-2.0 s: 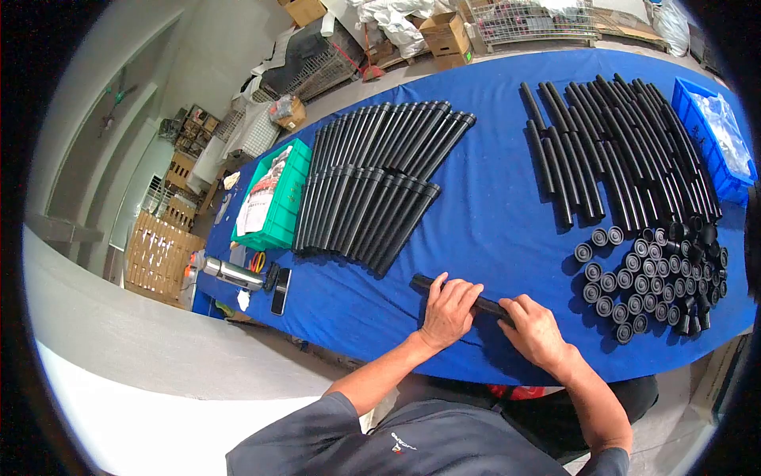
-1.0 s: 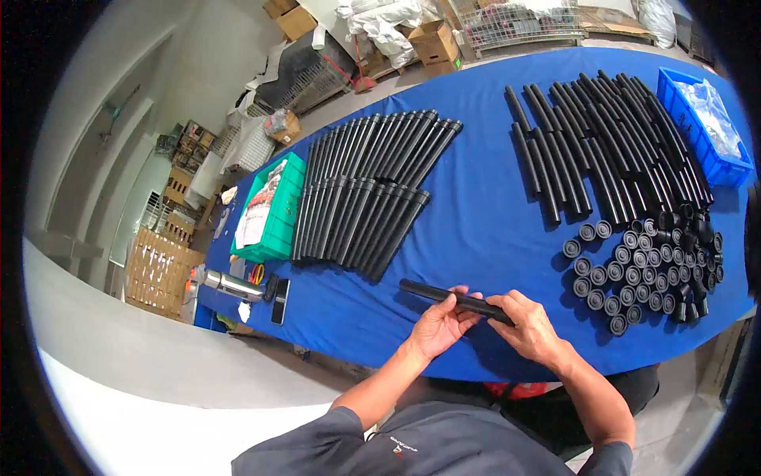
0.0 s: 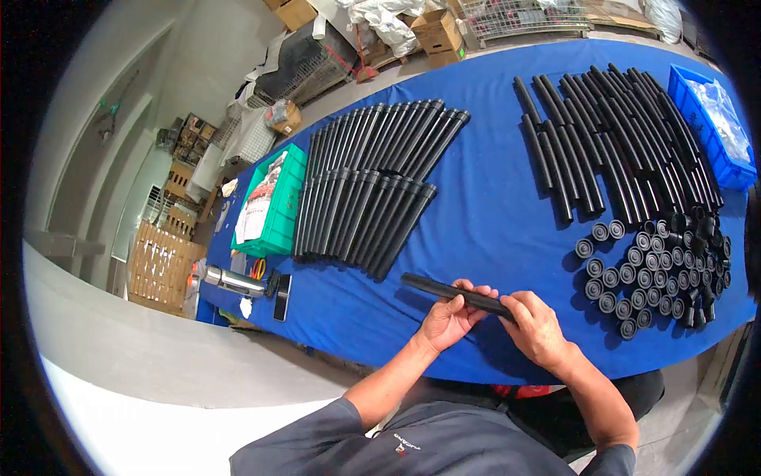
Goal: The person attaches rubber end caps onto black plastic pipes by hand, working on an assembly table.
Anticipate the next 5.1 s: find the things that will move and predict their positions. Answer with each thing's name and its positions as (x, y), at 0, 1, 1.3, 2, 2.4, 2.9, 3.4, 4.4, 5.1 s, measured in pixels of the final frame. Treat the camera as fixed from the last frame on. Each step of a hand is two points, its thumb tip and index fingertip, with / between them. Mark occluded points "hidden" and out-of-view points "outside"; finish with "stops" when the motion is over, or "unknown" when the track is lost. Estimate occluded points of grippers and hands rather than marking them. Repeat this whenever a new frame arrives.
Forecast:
black plastic pipe with end cap: (464, 296) (477, 305) (474, 310) (416, 131) (420, 126) hidden hidden hidden hidden
black plastic pipe: (537, 152) (537, 152) (537, 152) (537, 152) (537, 152) (537, 152) (513, 158) (524, 171) (439, 296)
left hand: (459, 300)/(469, 284) (470, 314)/(472, 291) (462, 319)/(467, 297) (432, 137)/(421, 130) (431, 142)/(420, 130) (487, 149)/(503, 132) (526, 166)/(514, 142) (536, 182)/(530, 167) (454, 296)/(443, 284)
right hand: (502, 320)/(506, 301) (510, 312)/(511, 304) (508, 314)/(511, 296) (513, 307)/(519, 280) (513, 307)/(518, 282) (512, 307)/(516, 288) (511, 312)/(515, 297) (510, 314)/(513, 302) (568, 275)/(574, 251)

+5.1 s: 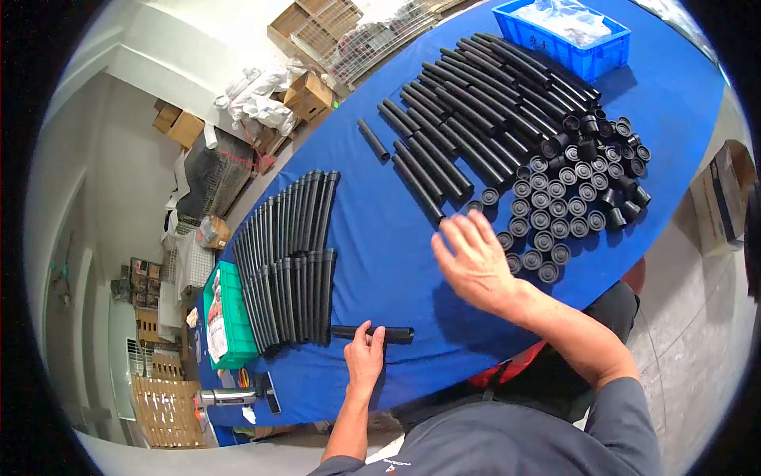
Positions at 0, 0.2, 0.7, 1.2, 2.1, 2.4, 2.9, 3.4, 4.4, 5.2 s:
black plastic pipe: (371, 334) (373, 332) (372, 330) (369, 336) (401, 351) (408, 349) (378, 347) (395, 353) (401, 355) (355, 323)
black rubber end cap: (466, 232) (466, 232) (466, 232) (466, 232) (466, 232) (466, 232) (466, 232) (466, 232) (466, 232) (430, 274)
left hand: (381, 329)/(370, 323) (385, 329)/(376, 320) (386, 330)/(376, 321) (378, 343)/(373, 322) (400, 365)/(393, 350) (406, 374)/(400, 357) (377, 356)/(385, 350) (403, 366)/(389, 350) (405, 372)/(399, 357) (374, 319)/(372, 307)
right hand: (447, 266)/(443, 243) (466, 246)/(463, 219) (435, 274)/(424, 255) (425, 315)/(418, 301) (414, 361)/(400, 337) (417, 360)/(403, 339) (410, 352)/(398, 332) (416, 361)/(394, 341) (412, 358)/(410, 343) (427, 291)/(411, 272)

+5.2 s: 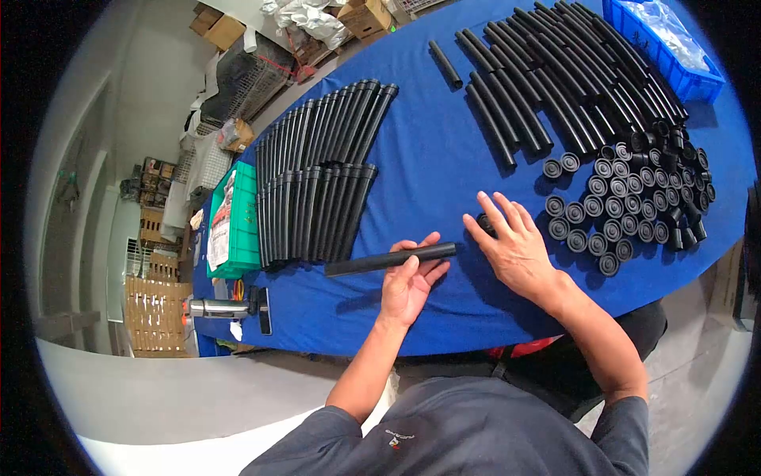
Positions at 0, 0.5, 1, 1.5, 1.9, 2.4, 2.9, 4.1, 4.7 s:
black plastic pipe: (392, 258) (409, 250) (405, 252) (404, 251) (405, 250) (419, 263) (424, 259) (422, 266) (417, 264)
black rubber end cap: (486, 223) (474, 247) (477, 252) (476, 252) (474, 252) (477, 265) (469, 266) stops
left hand: (415, 258)/(416, 243) (424, 254)/(418, 237) (427, 254)/(422, 240) (428, 254)/(423, 239) (425, 252)/(424, 238) (398, 267)/(404, 249) (402, 265)/(407, 249) (408, 269)/(408, 256) (408, 269)/(411, 252)
right hand: (485, 242)/(475, 215) (477, 260)/(476, 235) (472, 263)/(468, 239) unknown

